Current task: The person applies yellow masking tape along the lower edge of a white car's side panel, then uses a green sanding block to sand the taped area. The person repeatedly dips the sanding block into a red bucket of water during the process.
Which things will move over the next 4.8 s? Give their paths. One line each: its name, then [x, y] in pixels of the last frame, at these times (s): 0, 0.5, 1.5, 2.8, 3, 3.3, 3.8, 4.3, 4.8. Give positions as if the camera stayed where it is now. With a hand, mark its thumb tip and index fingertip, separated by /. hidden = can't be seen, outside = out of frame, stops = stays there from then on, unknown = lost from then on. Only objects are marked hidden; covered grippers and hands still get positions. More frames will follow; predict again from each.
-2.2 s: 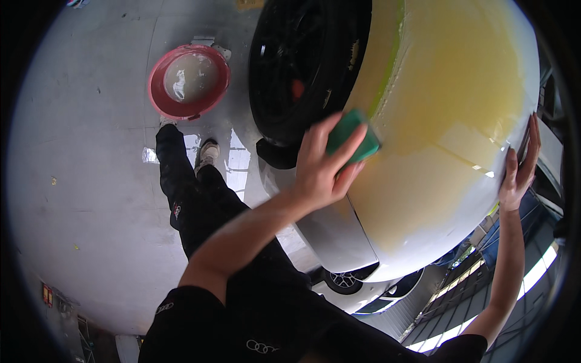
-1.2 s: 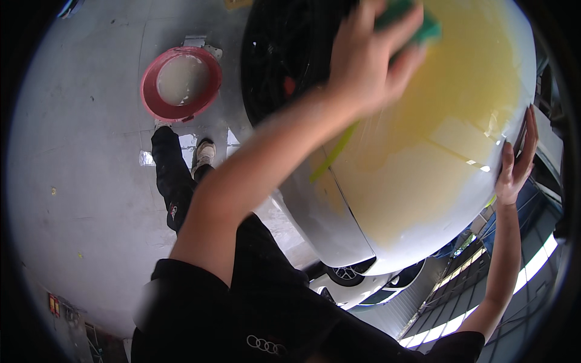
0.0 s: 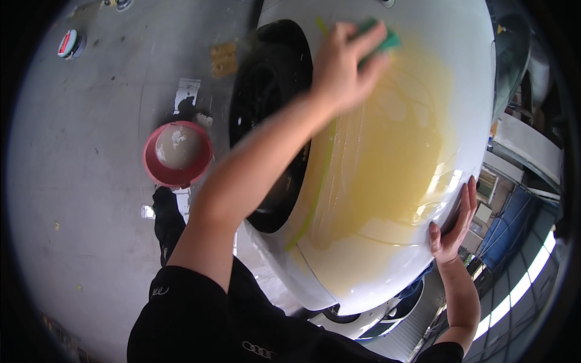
green sanding block: [374, 42] [375, 203] [466, 69] [364, 168] [364, 53] [355, 83] [329, 172] [306, 236] [180, 151]
left hand: [385, 73]/[383, 40] [389, 196]/[410, 171] [451, 109]/[471, 85] [369, 157]/[382, 124] [370, 71]/[370, 40] [362, 94]/[359, 63] [340, 36]/[334, 27] [313, 246]/[314, 225] [186, 151]/[179, 141]
right hand: [433, 225]/[468, 183] [433, 223]/[468, 183] [445, 209]/[460, 180] [451, 216]/[464, 185] [454, 216]/[465, 185] [456, 218]/[467, 186] [458, 222]/[470, 188] [467, 211]/[477, 181] [490, 245]/[500, 223]

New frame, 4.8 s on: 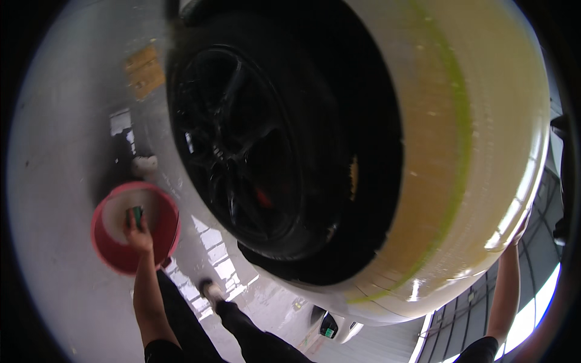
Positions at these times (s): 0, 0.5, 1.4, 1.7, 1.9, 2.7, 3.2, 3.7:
green sanding block: [135, 217] [160, 218] outside outside [510, 70] outside [502, 89] [523, 83]
left hand: [142, 213]/[128, 205] [173, 206]/[156, 193] [441, 3]/outside [448, 3]/outside [509, 65]/[509, 35] outside [495, 89]/[508, 41] [514, 110]/[530, 76]
right hand: [526, 208]/[527, 182] [516, 202]/[515, 186] [506, 143]/[509, 123] [507, 149]/[510, 127] [509, 149]/[511, 127] [510, 144]/[510, 123] [513, 145]/[511, 123] [512, 135]/[511, 118]

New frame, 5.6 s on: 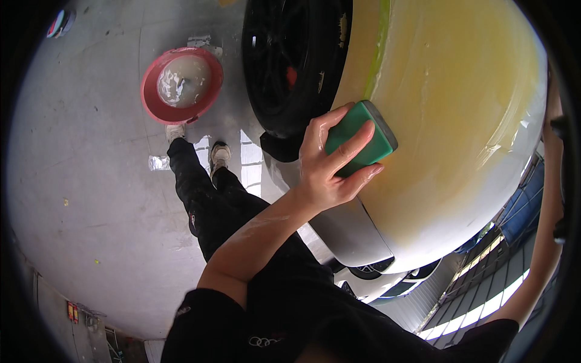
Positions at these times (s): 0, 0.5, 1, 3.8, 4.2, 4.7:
green sanding block: [360, 139] [378, 66] hidden [427, 91] [398, 160] [426, 110]
left hand: [388, 137]/[392, 96] [394, 83]/[395, 40] outside [444, 122]/[462, 78] [415, 177]/[433, 146] [424, 147]/[445, 115]

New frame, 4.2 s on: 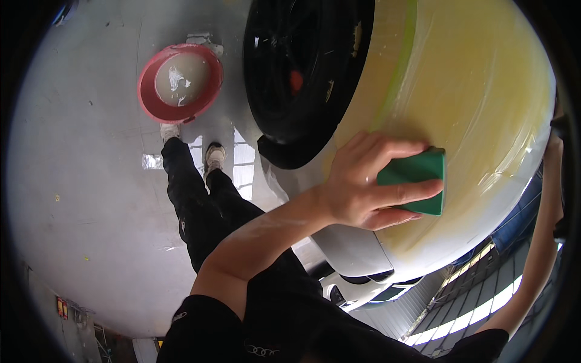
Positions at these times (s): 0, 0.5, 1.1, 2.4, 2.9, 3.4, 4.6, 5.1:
green sanding block: [412, 181] [442, 133] hidden [264, 197] [211, 197] [237, 207] [178, 79] [181, 79]
left hand: [426, 198]/[449, 171] [436, 169]/[462, 141] unknown

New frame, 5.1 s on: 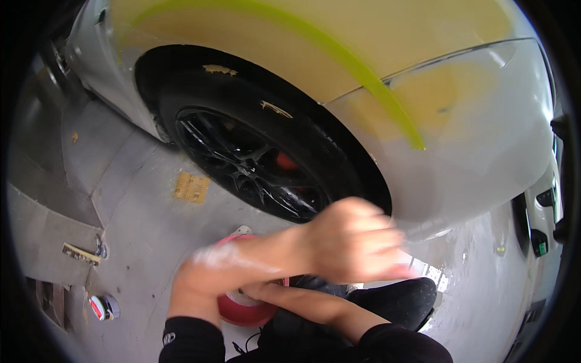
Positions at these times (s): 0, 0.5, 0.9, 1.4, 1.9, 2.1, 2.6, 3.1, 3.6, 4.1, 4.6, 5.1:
green sanding block: [247, 278] [250, 276] [270, 254] [410, 75] [315, 6] [342, 15] [417, 56] [421, 26] [430, 101] [391, 1] outside [377, 2]
left hand: [405, 273]/[379, 259] [495, 177]/[462, 167] [431, 211]/[379, 212] [224, 228]/[219, 234] [222, 232]/[219, 239] [223, 232]/[219, 238] [221, 231]/[215, 233] [219, 230]/[214, 235] [220, 230]/[215, 234] stops
right hand: [250, 292]/[247, 286] [255, 287]/[247, 278] [252, 287]/[250, 283] [402, 114]/[370, 69] [330, 40]/[270, 10] [351, 53]/[295, 17] [417, 74]/[379, 46] [428, 83]/[405, 51] [417, 96]/[389, 55] [404, 51]/[363, 16] [354, 17]/outside [403, 54]/[365, 24]

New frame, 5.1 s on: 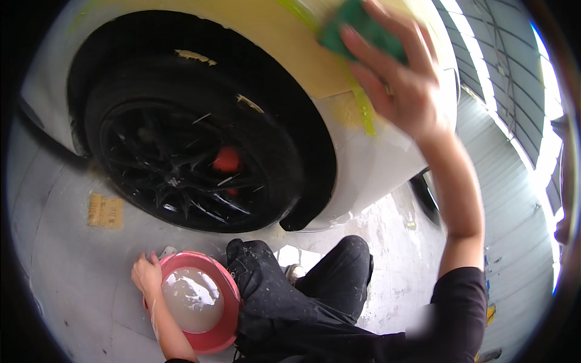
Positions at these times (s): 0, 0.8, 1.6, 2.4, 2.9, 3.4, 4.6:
green sanding block: [365, 38] [386, 73] hidden [266, 269] [222, 298] hidden [393, 91]
right hand: [366, 73]/[356, 51] [367, 82]/[366, 61] [335, 26]/[315, 3] [274, 284]/[260, 271] [213, 288]/[203, 287] [208, 320]/[205, 316] [378, 104]/[369, 88]

